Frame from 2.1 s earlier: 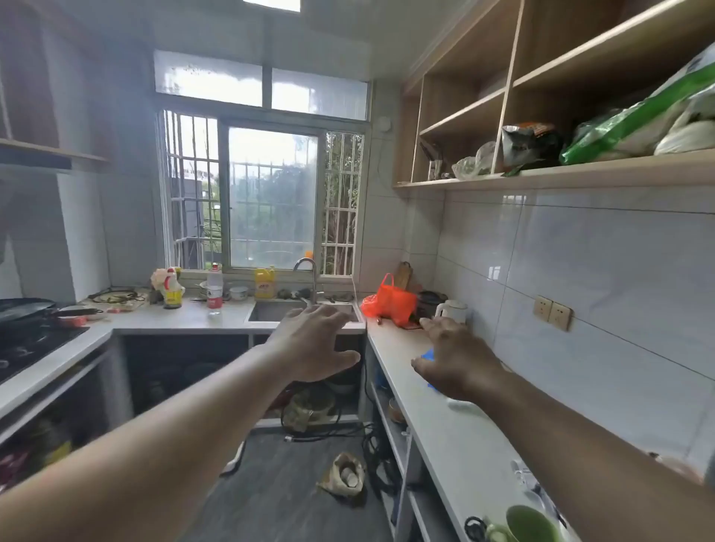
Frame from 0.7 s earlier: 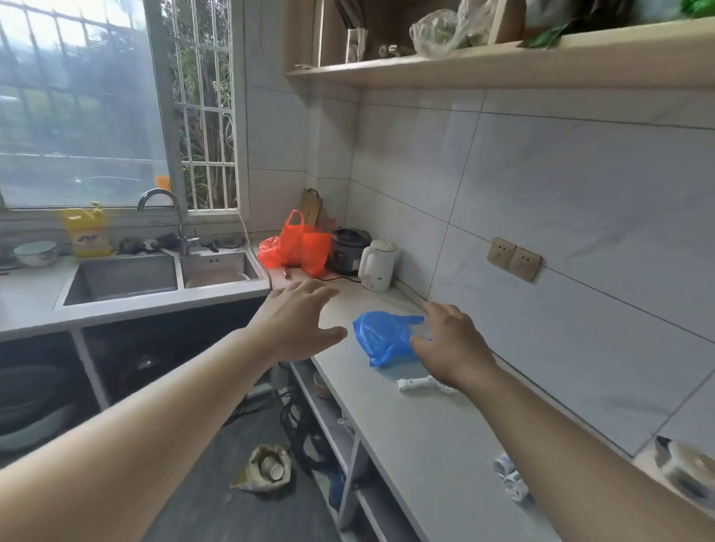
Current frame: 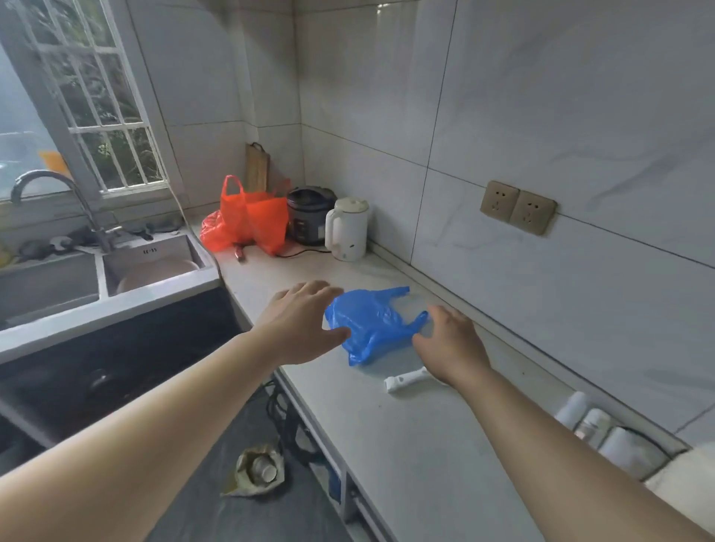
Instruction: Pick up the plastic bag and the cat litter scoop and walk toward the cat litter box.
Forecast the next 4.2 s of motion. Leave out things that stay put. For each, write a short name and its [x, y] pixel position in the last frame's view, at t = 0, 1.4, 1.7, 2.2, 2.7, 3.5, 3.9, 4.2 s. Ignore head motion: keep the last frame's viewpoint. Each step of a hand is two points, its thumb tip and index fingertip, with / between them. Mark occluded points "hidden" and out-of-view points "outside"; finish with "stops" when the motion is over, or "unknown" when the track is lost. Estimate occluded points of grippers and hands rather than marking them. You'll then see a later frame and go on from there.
blue plastic bag: [369, 321] [369, 321] [369, 321] [369, 321] [369, 321] [362, 317] [344, 316] [307, 323]
white slotted litter scoop: [418, 377] [438, 365] [438, 364] [404, 325] [329, 284] [282, 296] [271, 295] [232, 307]
left hand: [350, 326]/[344, 284] [405, 381]/[410, 369] [408, 385]/[409, 379] [383, 361]/[379, 349] [317, 317]/[320, 307] [287, 321]/[284, 319] [278, 327]/[273, 334] [252, 336]/[244, 344]
right hand: [425, 336]/[427, 326] [441, 385]/[451, 381] [435, 385]/[436, 388] [384, 345]/[387, 347] [336, 321]/[338, 319] [366, 336]/[371, 331] [367, 335]/[362, 332] [336, 344]/[331, 337]

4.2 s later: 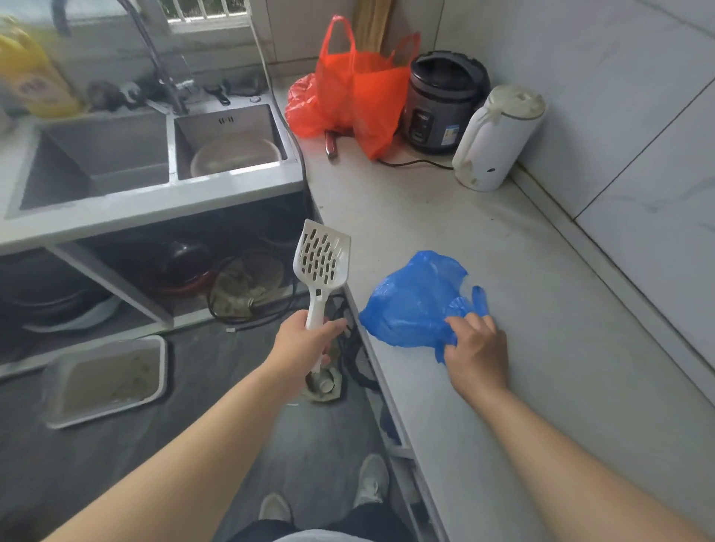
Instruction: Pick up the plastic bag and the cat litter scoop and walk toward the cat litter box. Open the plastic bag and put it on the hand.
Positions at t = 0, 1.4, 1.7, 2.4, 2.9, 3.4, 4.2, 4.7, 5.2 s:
blue plastic bag: [419, 304] outside outside outside outside [47, 392] [143, 395] [162, 391] [172, 389]
white slotted litter scoop: [321, 268] outside outside outside outside outside [93, 395] [114, 393] [124, 395]
left hand: [343, 321]/[330, 326] outside outside outside outside outside [114, 409]/[112, 412] [132, 398]/[130, 401] [133, 395]/[136, 397]
right hand: [456, 352]/[452, 340] outside/[103, 473] outside outside [1, 409]/outside [63, 377]/[65, 381] [158, 384]/[150, 388] [176, 382]/[169, 386] [185, 378]/[179, 383]

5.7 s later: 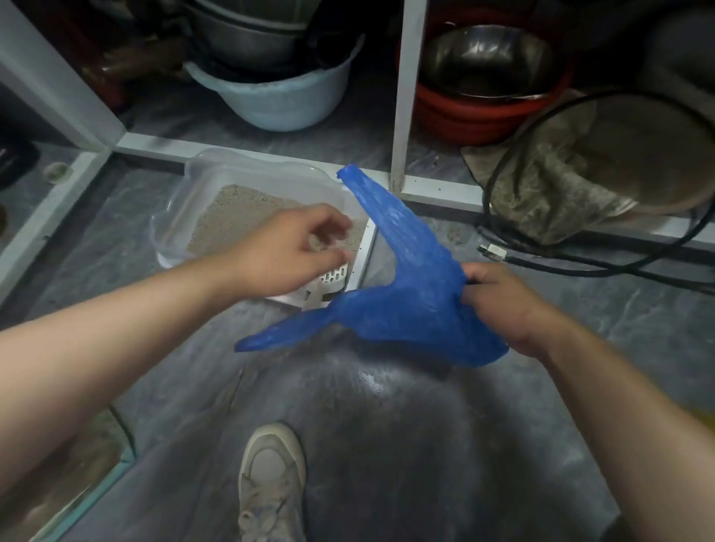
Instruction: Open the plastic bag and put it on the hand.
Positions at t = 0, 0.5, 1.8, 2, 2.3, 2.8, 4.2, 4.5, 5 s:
blue plastic bag: [416, 294] [407, 287] [395, 303] [395, 313] [408, 283] [389, 312] [395, 248] [381, 212] [475, 222]
left hand: [351, 253]/[349, 232] [402, 246]/[415, 251] [417, 220]/[431, 235] [421, 218]/[425, 230] [447, 214]/[447, 198] [439, 215]/[428, 226] [371, 147]/[371, 149] [351, 132]/[342, 139] [483, 207]/[427, 222]
right hand: [457, 303]/[434, 299] [491, 225]/[486, 201] [464, 232]/[446, 240] [455, 216]/[437, 241] [465, 239]/[449, 244] [448, 244]/[451, 185] [442, 243]/[466, 211] [430, 297]/[443, 292] [477, 220]/[489, 220]

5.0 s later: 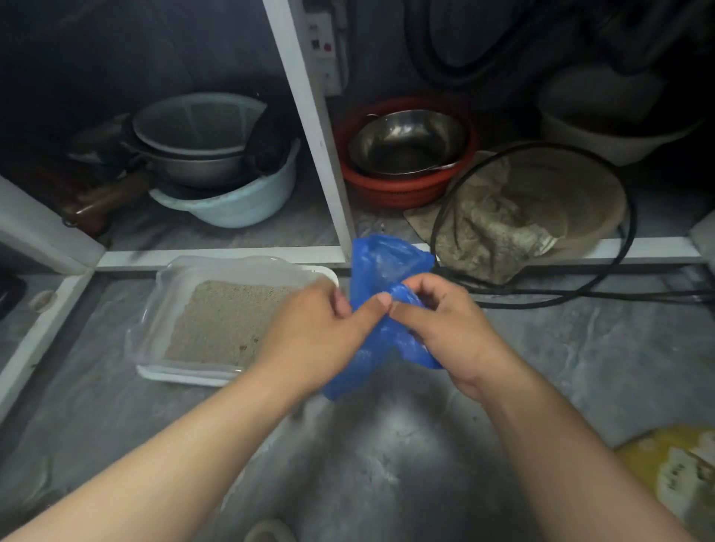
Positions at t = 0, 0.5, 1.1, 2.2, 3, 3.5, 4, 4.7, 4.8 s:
blue plastic bag: [382, 307] [414, 297] [400, 311] [394, 280] [293, 412] [283, 433] [315, 407] [390, 382] [386, 376]
left hand: [384, 295]/[342, 315] [342, 325]/[348, 312] [374, 310]/[372, 315] [345, 312]/[346, 310] [222, 439]/[243, 411] [223, 429]/[238, 441] [269, 441]/[241, 421] [325, 393]/[338, 414] [328, 388]/[341, 406]
right hand: [385, 304]/[393, 305] [381, 331]/[392, 321] [391, 318]/[386, 304] [372, 359]/[365, 343] [329, 318]/[327, 327] [325, 355]/[322, 360] [355, 322]/[359, 335] [407, 321]/[402, 293] [408, 318]/[391, 302]

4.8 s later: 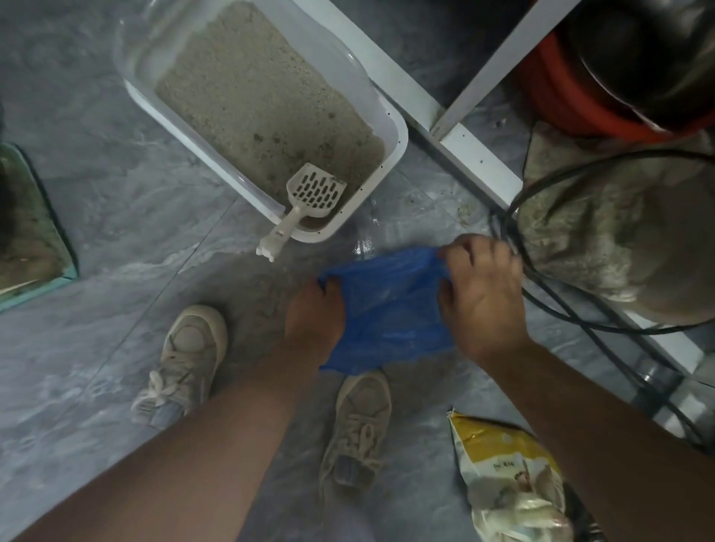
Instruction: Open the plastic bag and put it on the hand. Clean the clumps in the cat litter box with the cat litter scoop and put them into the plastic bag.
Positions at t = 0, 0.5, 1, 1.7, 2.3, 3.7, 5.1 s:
blue plastic bag: [387, 311] [314, 331] [219, 300] [224, 299] [208, 262] [218, 248] [223, 236]
white slotted litter scoop: [308, 200] [308, 200] [308, 200] [308, 200] [300, 200] [325, 100] [292, 157]
left hand: [328, 277]/[328, 291] [268, 280]/[262, 298] [179, 305]/[134, 314] [188, 320]/[186, 305] [179, 249]/[193, 243] [210, 149]/[223, 173] [223, 152]/[226, 166]
right hand: [449, 284]/[448, 255] [382, 308]/[383, 288] [282, 330]/[272, 323] [276, 283]/[276, 288] [260, 232]/[266, 257] [331, 109]/[340, 100] [306, 167]/[311, 179]

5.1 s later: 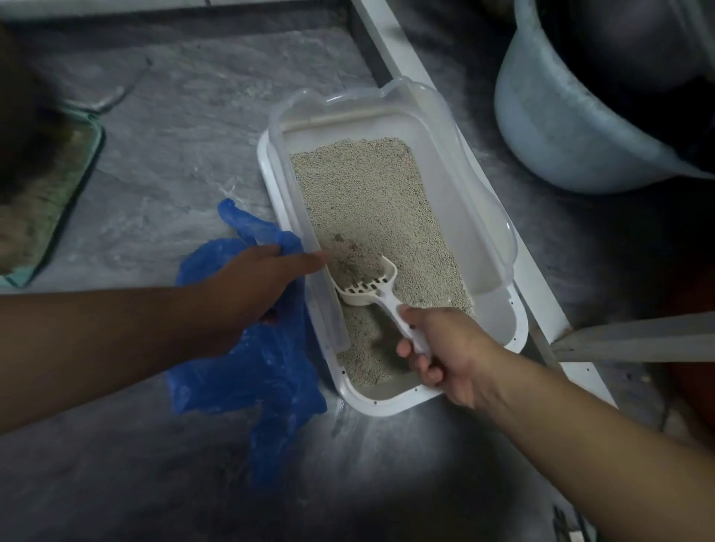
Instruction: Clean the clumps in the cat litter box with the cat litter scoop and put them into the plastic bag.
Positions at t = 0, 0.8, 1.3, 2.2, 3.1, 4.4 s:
blue plastic bag: [255, 349] [255, 352] [246, 342] [243, 336] stops
white slotted litter scoop: [372, 288] [331, 215] [324, 189] [407, 242] [412, 240] [417, 243]
left hand: [328, 252]/[315, 266] [323, 248]/[317, 259] [318, 243]/[311, 258] [313, 248]/[304, 258] [309, 249]/[302, 258] [309, 250]/[297, 265]
right hand: [399, 313]/[398, 330] [338, 225]/[330, 259] [338, 203]/[327, 240] [435, 287]/[421, 324] [446, 290]/[430, 329] [448, 294]/[434, 335]

